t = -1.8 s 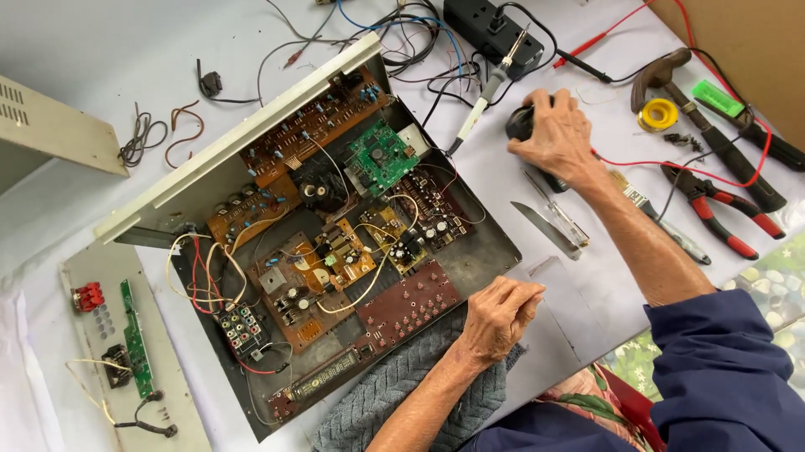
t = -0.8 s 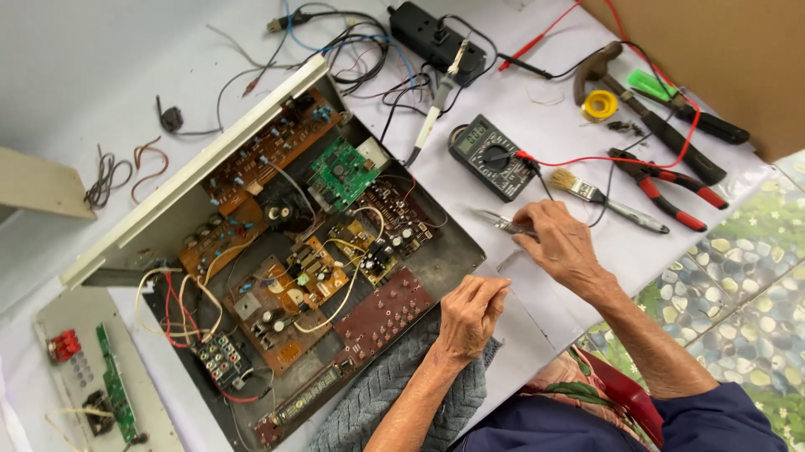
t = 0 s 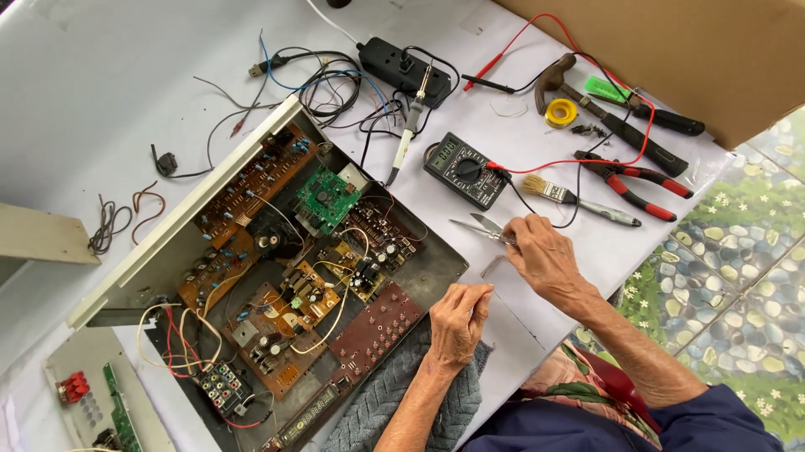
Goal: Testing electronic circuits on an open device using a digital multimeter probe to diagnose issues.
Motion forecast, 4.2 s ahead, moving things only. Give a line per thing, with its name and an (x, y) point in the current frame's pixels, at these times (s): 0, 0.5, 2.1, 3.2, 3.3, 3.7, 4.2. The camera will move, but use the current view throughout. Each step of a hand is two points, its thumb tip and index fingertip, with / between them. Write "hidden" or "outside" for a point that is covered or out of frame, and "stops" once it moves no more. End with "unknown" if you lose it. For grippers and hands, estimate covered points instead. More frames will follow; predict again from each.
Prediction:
red multimeter probe: (485, 69) (485, 69) (486, 74) (471, 18) (467, 5) (388, 219) (370, 242)
clear-handled screwdriver: (493, 236) (543, 230) (547, 236) stops
flat metal tweezers: (488, 225) (539, 223) stops
left hand: (486, 292)/(491, 291) (488, 292)/(492, 288) (495, 293)/(497, 288) (490, 291)/(494, 288) (491, 293)/(493, 289) (500, 294)/(498, 292) (503, 298)/(495, 295)
right hand: (510, 250)/(509, 237) (549, 250)/(554, 228) (503, 72)/(486, 67) unknown

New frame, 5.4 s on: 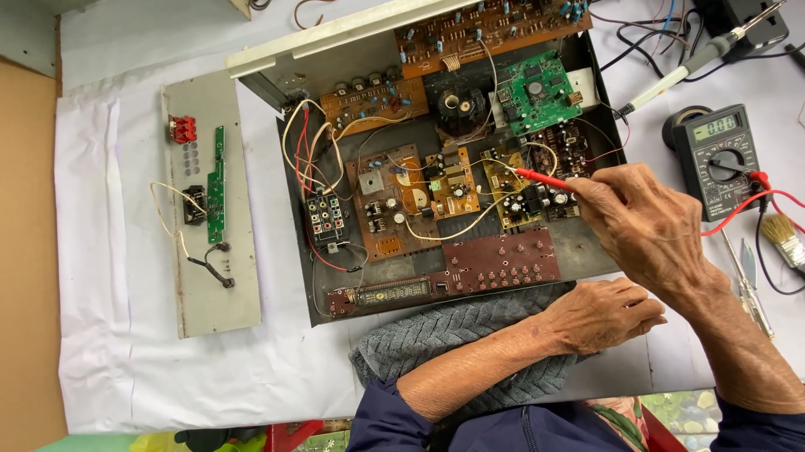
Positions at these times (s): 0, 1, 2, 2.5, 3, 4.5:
red multimeter probe: (551, 182) (566, 183) (509, 189) (511, 187) (595, 150) (632, 130)
right hand: (582, 192)/(570, 181) (590, 193)/(583, 178) (530, 194)/(523, 187) (532, 192)/(524, 181) (618, 161)/(617, 148) (648, 143)/(654, 136)

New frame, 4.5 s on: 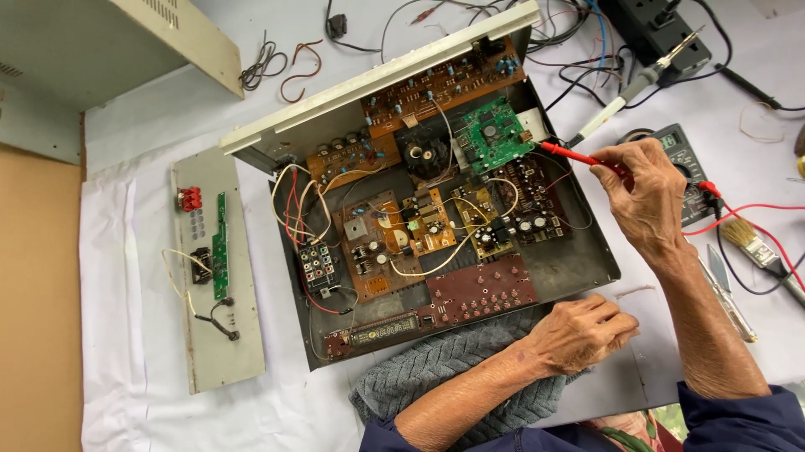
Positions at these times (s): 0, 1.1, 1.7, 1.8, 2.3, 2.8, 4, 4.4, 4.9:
red multimeter probe: (575, 156) (557, 168) (579, 156) (569, 159) (557, 168) (539, 193) (544, 188) (730, 181) (663, 179)
right hand: (591, 165)/(594, 159) (575, 177)/(576, 166) (591, 166)/(596, 159) (588, 169)/(591, 162) (578, 176)/(579, 168) (559, 195)/(555, 187) (561, 191)/(558, 184) (787, 144)/(758, 149) unknown

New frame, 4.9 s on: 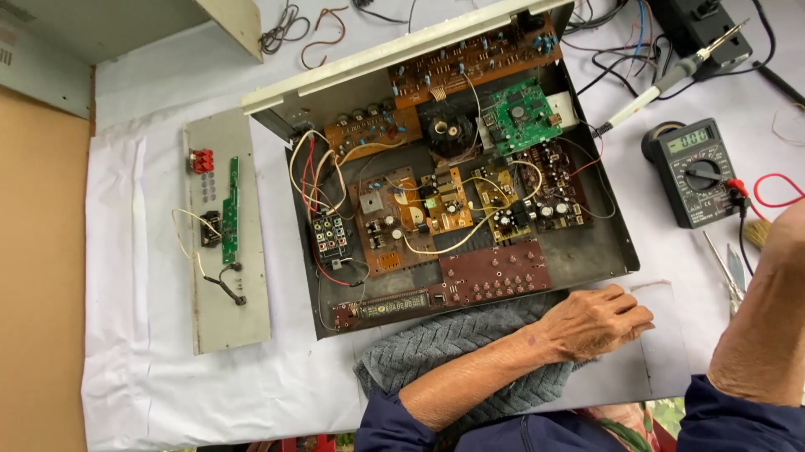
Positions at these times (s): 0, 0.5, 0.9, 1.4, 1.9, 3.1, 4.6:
red multimeter probe: (691, 176) (633, 170) (593, 167) (571, 176) (565, 183) (556, 191) (558, 183)

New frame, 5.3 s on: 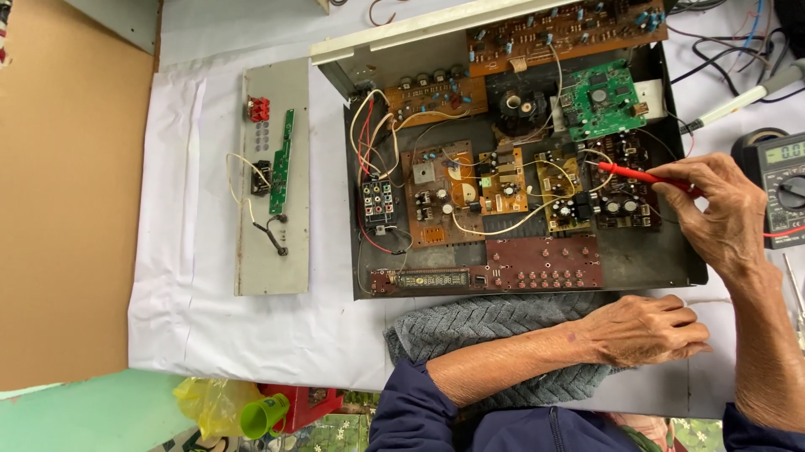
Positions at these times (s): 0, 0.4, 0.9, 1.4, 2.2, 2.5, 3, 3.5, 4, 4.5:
red multimeter probe: (635, 175) (633, 174) (632, 174) (630, 174) (629, 179) (620, 186) (625, 186) (615, 197) (615, 200) (623, 194)
right hand: (654, 182)/(652, 173) (653, 182)/(650, 172) (653, 182)/(652, 170) (653, 183)/(652, 170) (650, 186)/(649, 173) (641, 192)/(641, 179) (647, 193)/(645, 179) (640, 199)/(636, 186) (639, 201)/(634, 188) (647, 196)/(644, 183)

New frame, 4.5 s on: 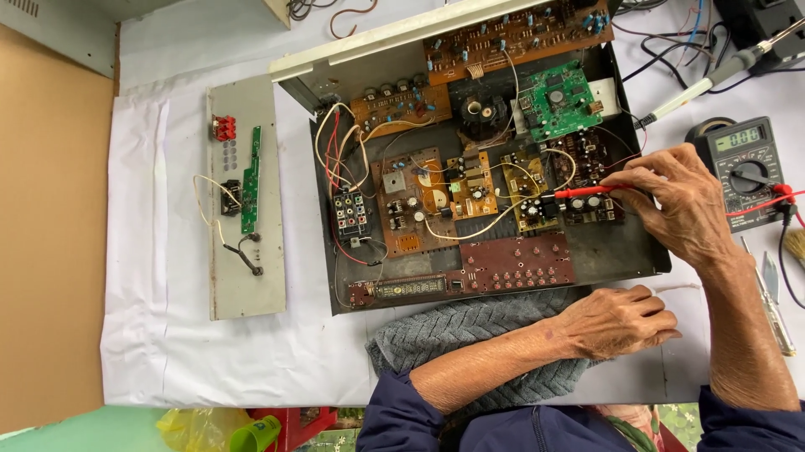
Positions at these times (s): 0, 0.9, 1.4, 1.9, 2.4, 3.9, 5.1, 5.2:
right hand: (610, 192)/(606, 180) (611, 189)/(602, 183) (611, 195)/(603, 180) (611, 197)/(610, 174) (622, 187)/(622, 181) (612, 202)/(608, 182) stops

